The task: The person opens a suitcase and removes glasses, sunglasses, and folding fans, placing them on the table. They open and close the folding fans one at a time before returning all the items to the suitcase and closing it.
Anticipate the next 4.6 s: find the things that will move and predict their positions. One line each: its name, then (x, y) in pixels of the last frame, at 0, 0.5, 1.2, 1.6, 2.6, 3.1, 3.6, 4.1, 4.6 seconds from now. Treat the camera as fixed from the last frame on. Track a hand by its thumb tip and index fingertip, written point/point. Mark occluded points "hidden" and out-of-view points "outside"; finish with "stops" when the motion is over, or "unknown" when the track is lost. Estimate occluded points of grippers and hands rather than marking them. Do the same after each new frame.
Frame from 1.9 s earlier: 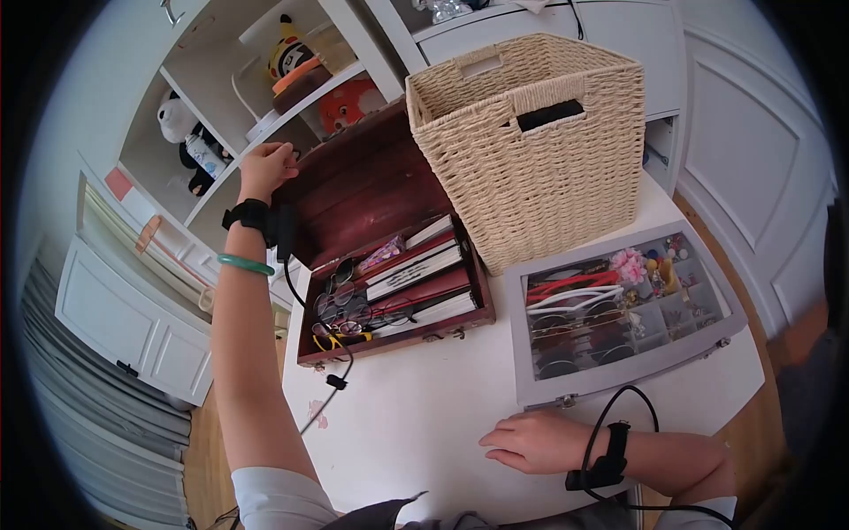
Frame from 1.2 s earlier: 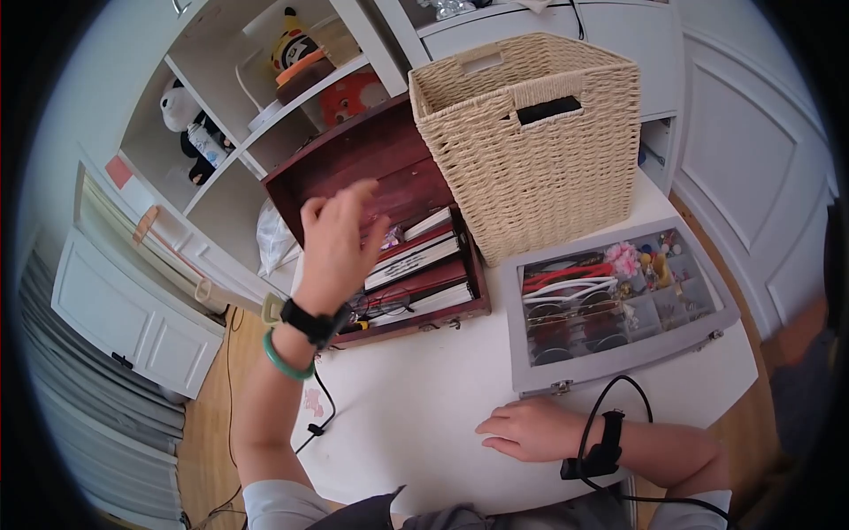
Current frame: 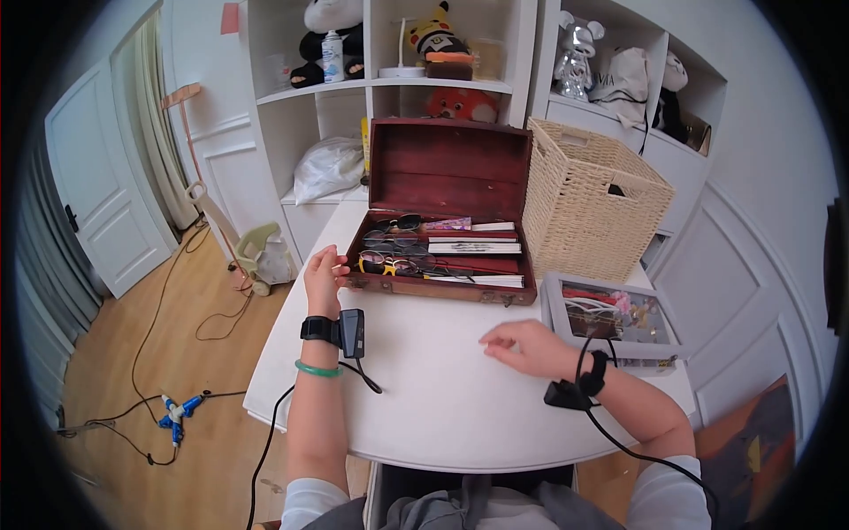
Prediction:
black-rimmed round glasses: hidden hidden hidden hidden hidden hidden (430, 270) (439, 234) (420, 256)
left hand: (332, 249)/(335, 247) (332, 256)/(331, 254) (340, 257)/(346, 264) stops
right hand: (489, 353)/(485, 346) (489, 276)/(485, 270) (476, 280)/(480, 275) (471, 281)/(486, 276) (468, 268)/(471, 270) (464, 269)/(471, 274) (457, 269)/(459, 275) (469, 252)/(469, 254) (466, 268)/(463, 271)

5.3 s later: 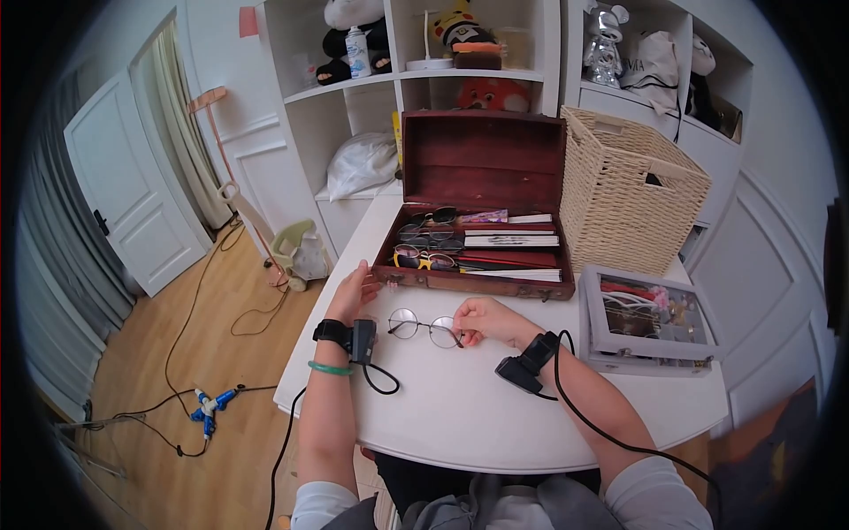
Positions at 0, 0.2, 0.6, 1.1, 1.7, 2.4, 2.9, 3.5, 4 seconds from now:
yellow sunglasses: (419, 258) (419, 258) (419, 258) (419, 258) (419, 260) (418, 261) (437, 240) (433, 295) (436, 282)
right hand: (456, 323)/(457, 326) (453, 321)/(455, 323) (469, 288)/(471, 289) (461, 269)/(463, 270) (457, 271)/(455, 268) (451, 261)/(449, 256) (478, 238)/(476, 231) (489, 289)/(484, 281) (497, 281)/(494, 272)

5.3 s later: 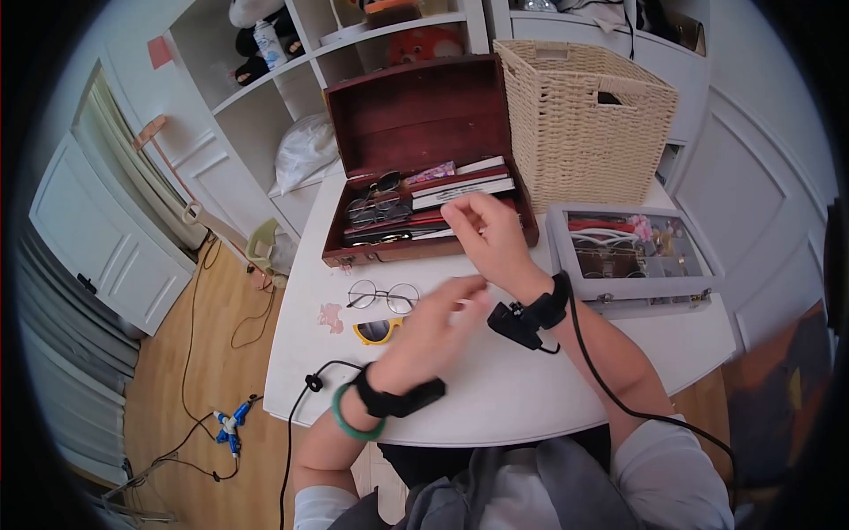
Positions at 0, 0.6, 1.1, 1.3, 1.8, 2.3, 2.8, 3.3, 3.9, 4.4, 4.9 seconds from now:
left hand: (483, 297)/(485, 287) (616, 336)/(613, 295) (658, 358)/(653, 310) (623, 411)/(621, 368) (602, 409)/(600, 370) (603, 370)/(600, 334) (606, 358)/(603, 326) (604, 328)/(602, 302) (373, 249)/(379, 256) (301, 261)/(313, 264) (304, 265)/(313, 267)
right hand: (449, 213)/(452, 212) (684, 224)/(606, 216) (689, 353)/(676, 357) (761, 388)/(752, 391) (726, 366)/(713, 371) (740, 373)/(730, 377) (758, 357)/(749, 361) (638, 332)/(623, 340) (444, 244)/(458, 243) (430, 214)/(434, 216) (418, 217)/(421, 212)

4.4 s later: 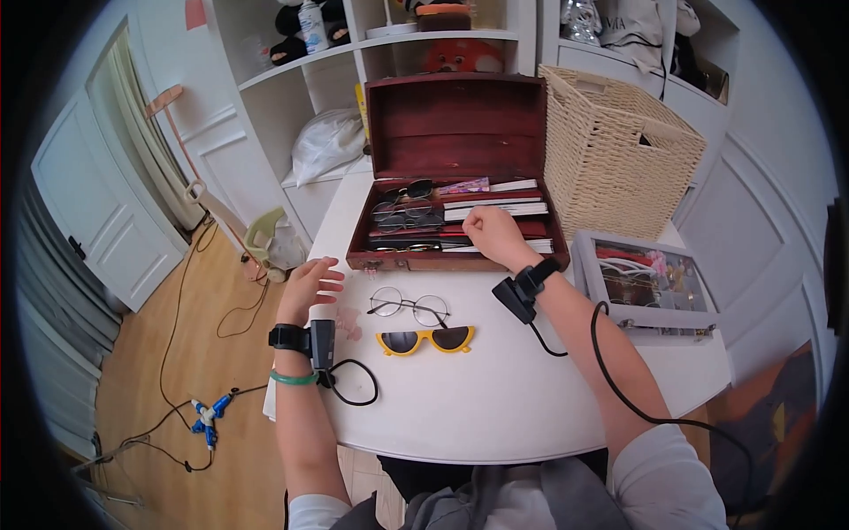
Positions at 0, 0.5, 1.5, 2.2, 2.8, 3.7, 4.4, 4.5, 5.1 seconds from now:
silver-rimmed round glasses: (407, 216) (407, 216) (407, 216) (401, 221) (400, 220) (436, 211) (437, 217) (436, 218) (407, 267)
left hand: (327, 259)/(337, 264) (327, 264)/(334, 267) (330, 268)/(337, 270) (331, 268)/(337, 271) (332, 268)/(337, 272) (342, 289)/(344, 290) (368, 330)/(371, 318) (366, 327)/(371, 319) (365, 304)/(370, 295)
right hand: (468, 227)/(471, 230) (450, 229)/(454, 224) (432, 226)/(438, 225) (428, 215)/(425, 220) (423, 212)/(423, 215) (489, 222)/(492, 223) (492, 224)/(492, 224) (490, 224)/(491, 227) (459, 265)/(458, 266)

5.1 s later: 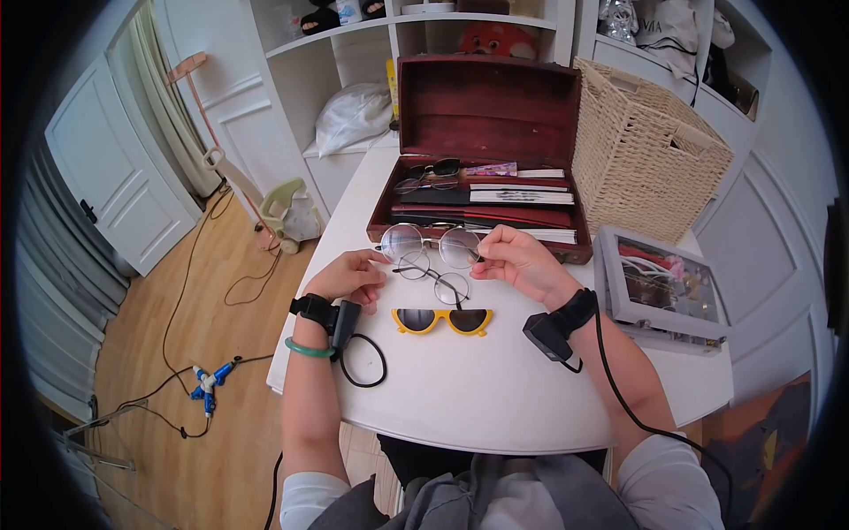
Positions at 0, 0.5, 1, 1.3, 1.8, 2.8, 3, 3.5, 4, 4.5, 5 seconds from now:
yellow sunglasses: (442, 319) (442, 319) (442, 319) (420, 314) (431, 309) stops
silver-rimmed round glasses: (430, 244) (445, 288) (403, 319) (396, 281) (415, 277) (436, 268) (434, 278) stops
left hand: (383, 278)/(389, 270) (385, 280)/(393, 267) (389, 277)/(397, 274) (387, 278)/(397, 269) (395, 288)/(384, 290) (395, 317)/(399, 300) (394, 315)/(398, 300) (393, 314)/(394, 296) (380, 302)/(381, 292) (393, 286)/(391, 283) (392, 272)/(391, 274)
right hand: (485, 246)/(483, 247) (503, 289)/(501, 290) (460, 320)/(457, 321) (450, 294)/(449, 296) (466, 284)/(465, 284) (476, 271)/(478, 272) (473, 278)/(473, 277) (476, 280)/(475, 281) (480, 308)/(489, 303) (475, 311)/(482, 304) (470, 271)/(480, 273)

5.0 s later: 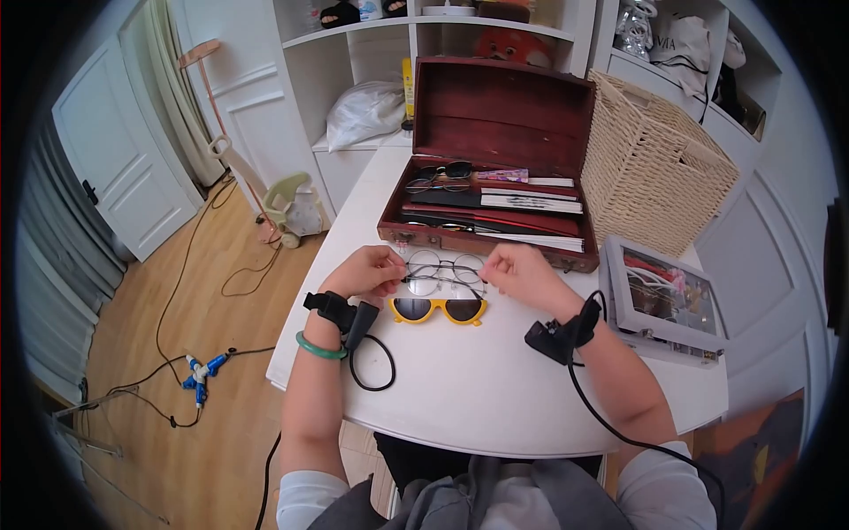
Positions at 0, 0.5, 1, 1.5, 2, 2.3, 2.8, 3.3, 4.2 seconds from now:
red-lensed gold oval sunglasses: (436, 225) (436, 225) (436, 225) (435, 221) (437, 222) (448, 209) (460, 212) (458, 222) (450, 340)
left hand: (402, 270)/(400, 272) (397, 265)/(397, 265) (397, 266)/(397, 265) (398, 267)/(397, 267) (398, 266)/(398, 267) (397, 266)/(398, 267) (390, 243)/(391, 237) (388, 245)/(388, 239) (381, 246)/(379, 243)
right hand: (481, 273)/(491, 276) (488, 214)/(488, 217) (471, 230)/(474, 228) (466, 217)/(471, 223) (466, 215)/(468, 225) (486, 206)/(484, 215) (510, 237)/(495, 244) (509, 247)/(493, 253) (499, 344)/(500, 355)

